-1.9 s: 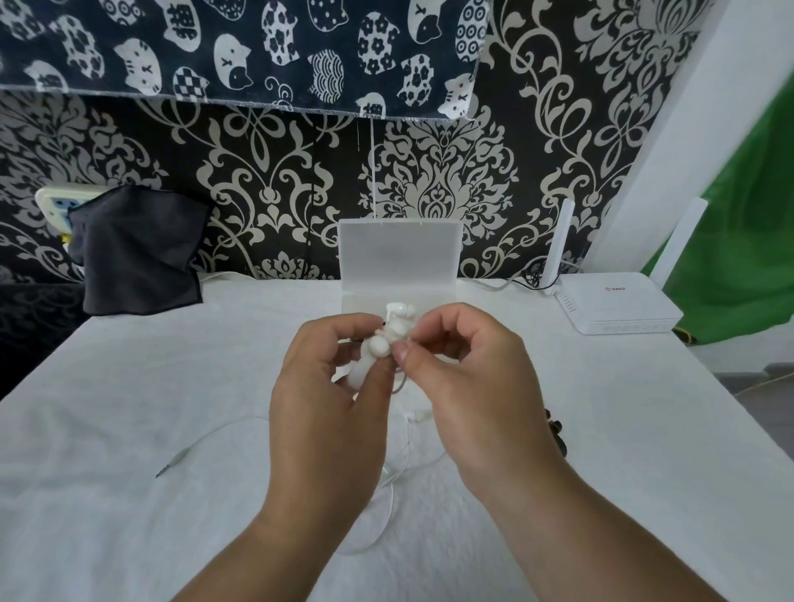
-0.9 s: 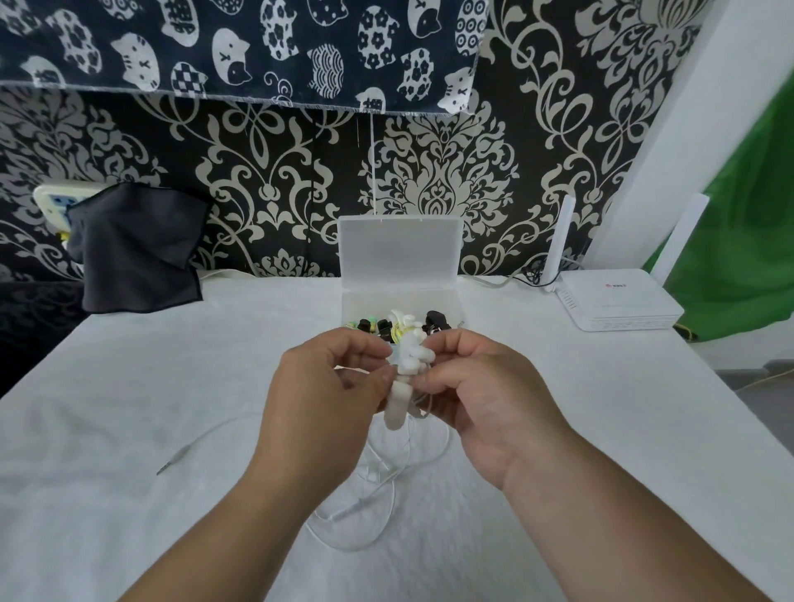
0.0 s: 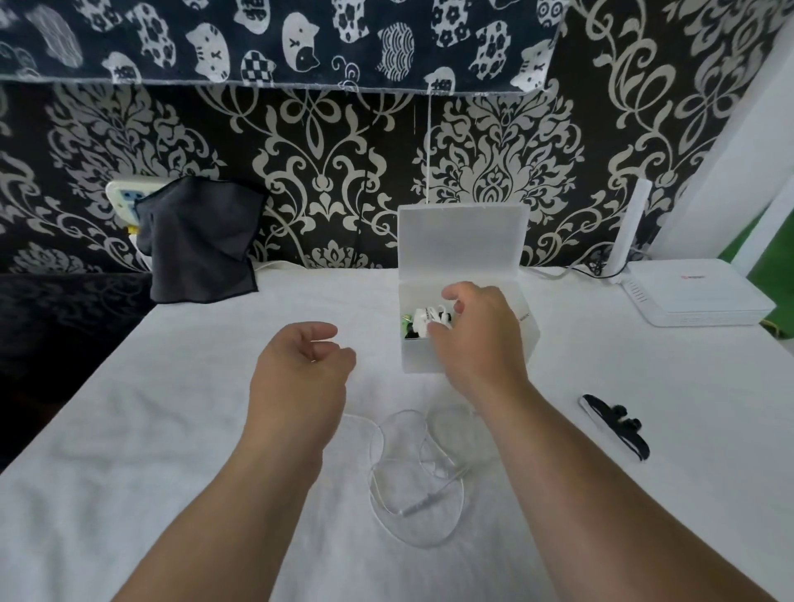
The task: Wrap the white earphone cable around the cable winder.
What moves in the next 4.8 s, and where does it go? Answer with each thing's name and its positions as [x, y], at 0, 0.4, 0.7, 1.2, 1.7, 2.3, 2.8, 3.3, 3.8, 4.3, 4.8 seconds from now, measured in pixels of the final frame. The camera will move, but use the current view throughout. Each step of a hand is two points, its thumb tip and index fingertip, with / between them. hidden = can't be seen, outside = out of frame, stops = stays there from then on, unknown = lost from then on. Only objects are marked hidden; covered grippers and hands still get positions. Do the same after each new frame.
white wired earphones: [419, 478] [419, 478] [419, 478] [419, 478] [419, 478] [452, 430] [452, 348] [482, 388] [498, 304] [480, 408] [475, 424]
black cable winder: [615, 426] [615, 426] [615, 426] [615, 426] [615, 426] [615, 426] [615, 426] [615, 426] [615, 426] [615, 426] [570, 379]
left hand: [343, 346]/[338, 325] [342, 345]/[340, 327] [357, 352]/[357, 336] [352, 352]/[355, 336] [424, 443]/[434, 393] [404, 341]/[415, 333] [367, 349]/[364, 352] [519, 417]/[528, 365] [365, 319]/[388, 324] [475, 352]/[446, 381] [462, 413]/[486, 388]
right hand: [439, 319]/[443, 289] [453, 341]/[433, 341] [443, 353]/[439, 356] [441, 344]/[415, 340] [480, 443]/[480, 451] [567, 360]/[563, 366] [578, 311]/[588, 348] [556, 302]/[563, 350] [659, 295]/[703, 307] [633, 384]/[585, 370] [565, 398]/[555, 365]

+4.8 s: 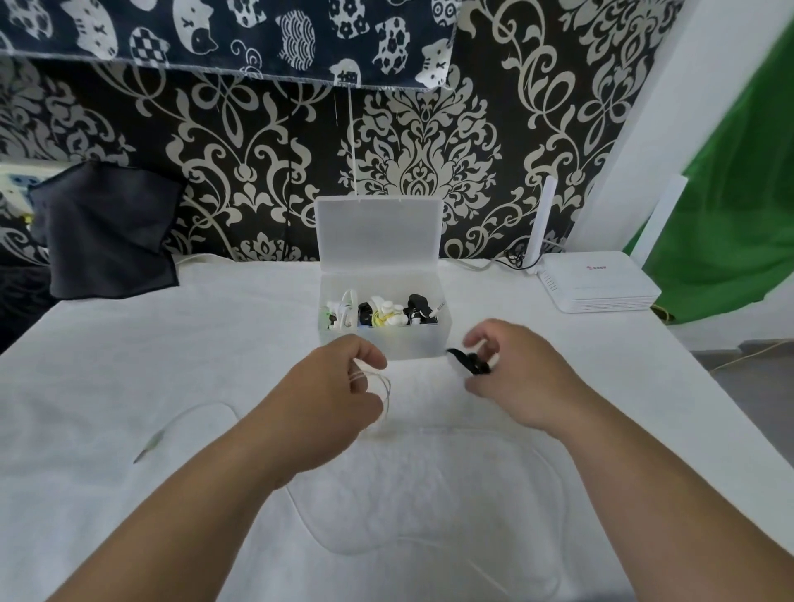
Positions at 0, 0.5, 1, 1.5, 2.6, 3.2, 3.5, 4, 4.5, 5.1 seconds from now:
white wired earphones: [386, 410] [361, 487] [361, 487] [362, 487] [342, 419] [378, 389] [350, 376] [377, 357] [395, 335] [404, 338]
black cable winder: [471, 362] [378, 379] [330, 354] [317, 351] [352, 342] [321, 310] [351, 327] [377, 359] [394, 381] [400, 386]
left hand: [365, 398]/[388, 373] [377, 366]/[390, 371] [331, 344]/[330, 335] [317, 346]/[326, 343] [362, 315]/[383, 341] [313, 307]/[307, 293] [343, 323]/[348, 319] [385, 371]/[388, 339] [401, 392]/[416, 374] [396, 409]/[423, 376]
right hand: [470, 381]/[463, 350] [415, 366]/[390, 316] [390, 447]/[345, 443] [412, 411]/[412, 421] [373, 386]/[345, 355] [383, 347]/[375, 377] [386, 336]/[377, 364] [399, 316]/[387, 345] [441, 254]/[417, 273] [453, 248]/[437, 266]

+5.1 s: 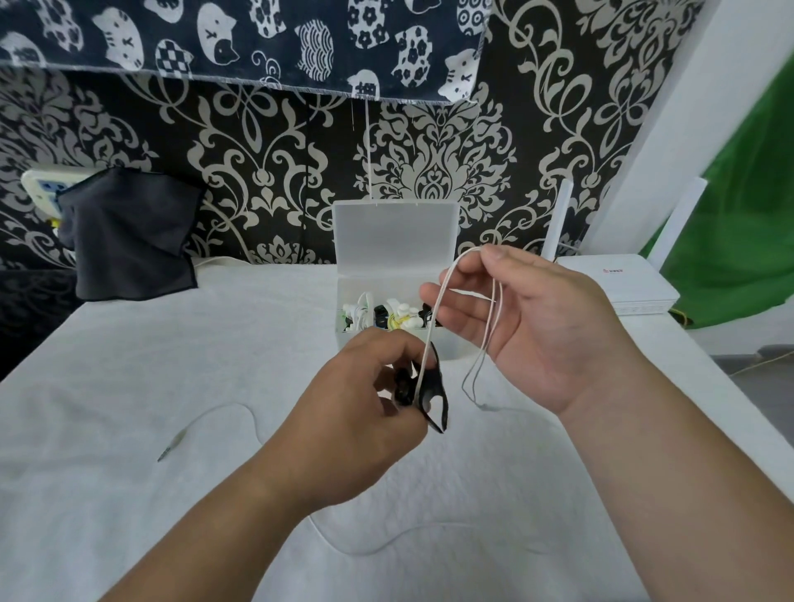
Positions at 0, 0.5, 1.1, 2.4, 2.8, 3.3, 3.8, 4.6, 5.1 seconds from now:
white wired earphones: [428, 341] [450, 346] [446, 356] [413, 353] [451, 373] [396, 345] [417, 367] [442, 373] [433, 374]
black cable winder: [424, 389] [442, 383] [435, 389] [383, 352] [439, 399] [386, 329] [406, 378] [429, 396] [428, 373]
left hand: [418, 412]/[445, 379] [445, 409]/[466, 384] [425, 401]/[436, 379] [373, 360]/[389, 348] [422, 403]/[441, 391] [380, 351]/[380, 326] [391, 389]/[409, 379] [417, 407]/[430, 388] [415, 391]/[425, 368]
right hand: [475, 252]/[459, 270] [491, 269]/[482, 285] [491, 266]/[486, 281] [450, 342]/[468, 380] [456, 308]/[457, 345] [408, 378]/[411, 422] [432, 340]/[430, 371] [450, 307]/[451, 342] [416, 366]/[438, 404]

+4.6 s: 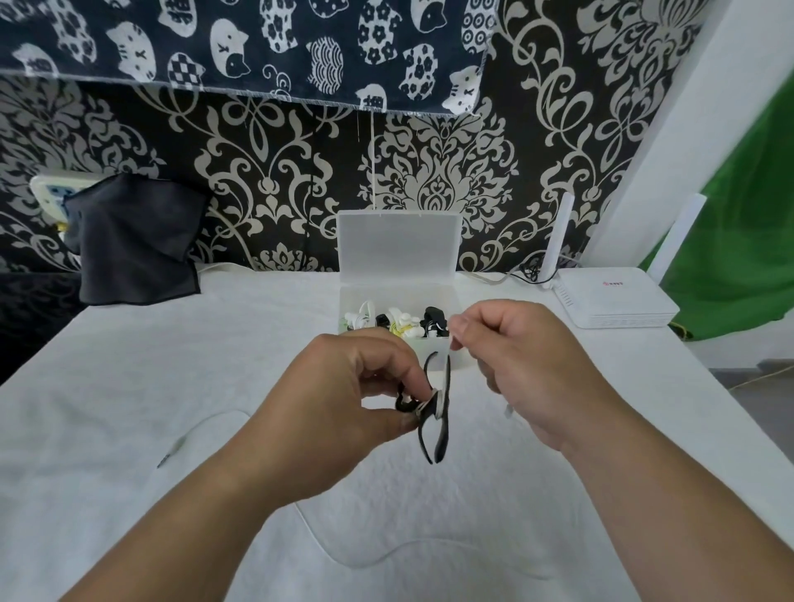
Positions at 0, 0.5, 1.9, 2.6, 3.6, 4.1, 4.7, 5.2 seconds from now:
white wired earphones: [444, 385] [435, 385] [447, 385] [387, 359] [422, 373] [461, 413] [389, 338] [377, 333]
black cable winder: [432, 407] [430, 385] [430, 411] [364, 327] [410, 394] [451, 424] [384, 338] [373, 337]
left hand: [419, 418]/[433, 399] [417, 402]/[428, 380] [412, 422]/[433, 414] [362, 348]/[356, 326] [386, 406]/[414, 400] [437, 427]/[455, 416] [383, 358]/[377, 334] [365, 352]/[378, 333]
right hand: [453, 318]/[453, 353] [418, 376]/[439, 415] [448, 325]/[457, 345] [401, 366]/[398, 398] [427, 329]/[467, 390] [443, 318]/[494, 364] [413, 374]/[396, 399] [405, 369]/[397, 410]

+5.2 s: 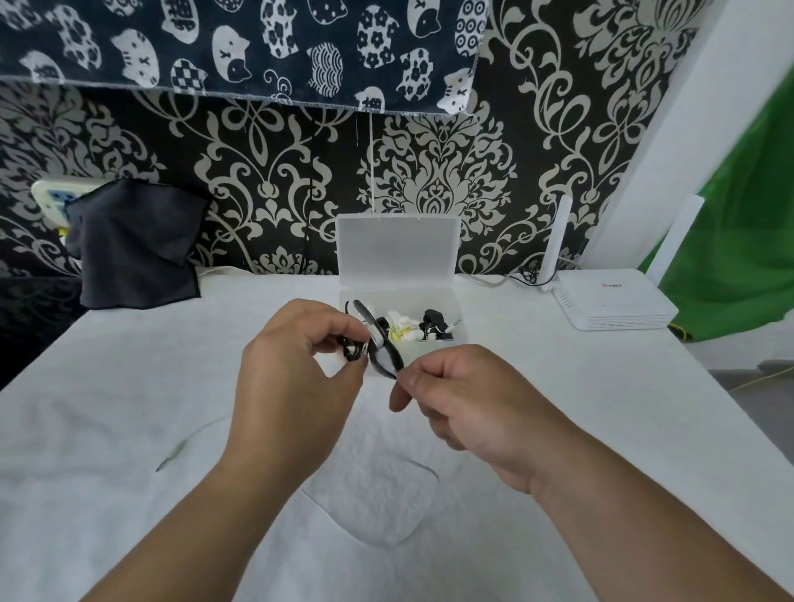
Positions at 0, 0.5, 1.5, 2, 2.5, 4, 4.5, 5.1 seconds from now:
white wired earphones: [376, 336] [422, 389] [371, 339] [416, 393] [422, 397] [388, 350] [381, 341] [382, 347]
black cable winder: [371, 340] [413, 394] [365, 338] [408, 395] [416, 394] [385, 347] [375, 340] [375, 345]
left hand: [364, 355]/[376, 336] [392, 395]/[416, 384] [358, 353]/[361, 331] [387, 395]/[415, 378] [400, 402]/[447, 374] [369, 367]/[404, 332] [367, 358]/[373, 309] [361, 361]/[383, 318]
right hand: [403, 372]/[395, 413] [430, 346]/[430, 372] [391, 382]/[393, 423] [440, 344]/[440, 354] [441, 341]/[444, 340] [490, 317]/[472, 286] [392, 375]/[380, 407] [398, 381]/[400, 426]

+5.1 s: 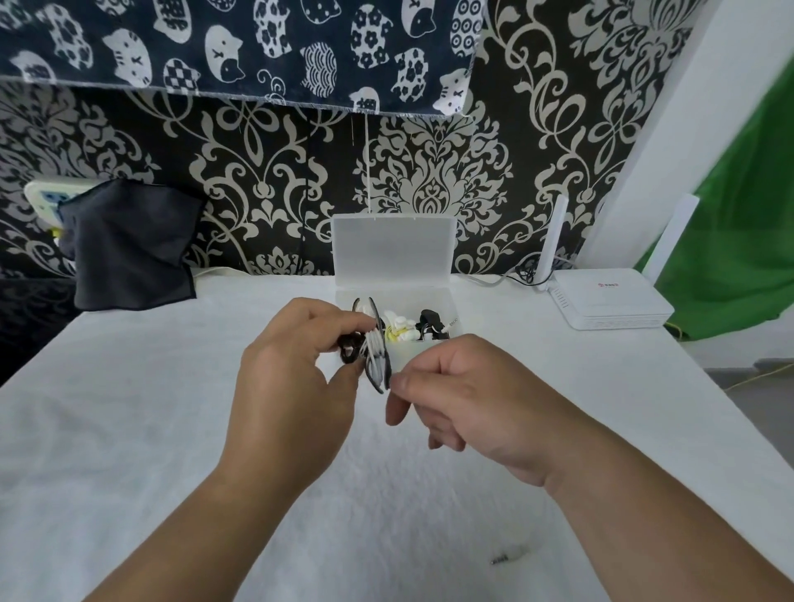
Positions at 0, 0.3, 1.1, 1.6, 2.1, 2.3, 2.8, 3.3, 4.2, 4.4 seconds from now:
white wired earphones: [376, 348] [371, 344] [420, 393] [376, 345] [385, 375] [415, 394] [412, 371] [375, 357] [411, 413] [422, 411]
black cable winder: [370, 345] [365, 343] [414, 394] [370, 342] [381, 370] [407, 395] [407, 373] [370, 356] [405, 417] [417, 410]
left hand: [355, 361]/[377, 318] [359, 360]/[371, 320] [397, 398]/[412, 369] [364, 362]/[373, 326] [368, 380]/[396, 357] [395, 396]/[422, 352] [396, 391]/[409, 343] [356, 368]/[385, 333] [399, 406]/[415, 382] [409, 409]/[422, 376]
right hand: [392, 381]/[395, 426] [387, 397]/[389, 439] [439, 334]/[445, 353] [384, 400]/[381, 443] [394, 373]/[405, 405] [426, 350]/[437, 374] [410, 374]/[417, 412] [398, 360]/[402, 399] [397, 370]/[404, 386] [433, 331]/[438, 351]

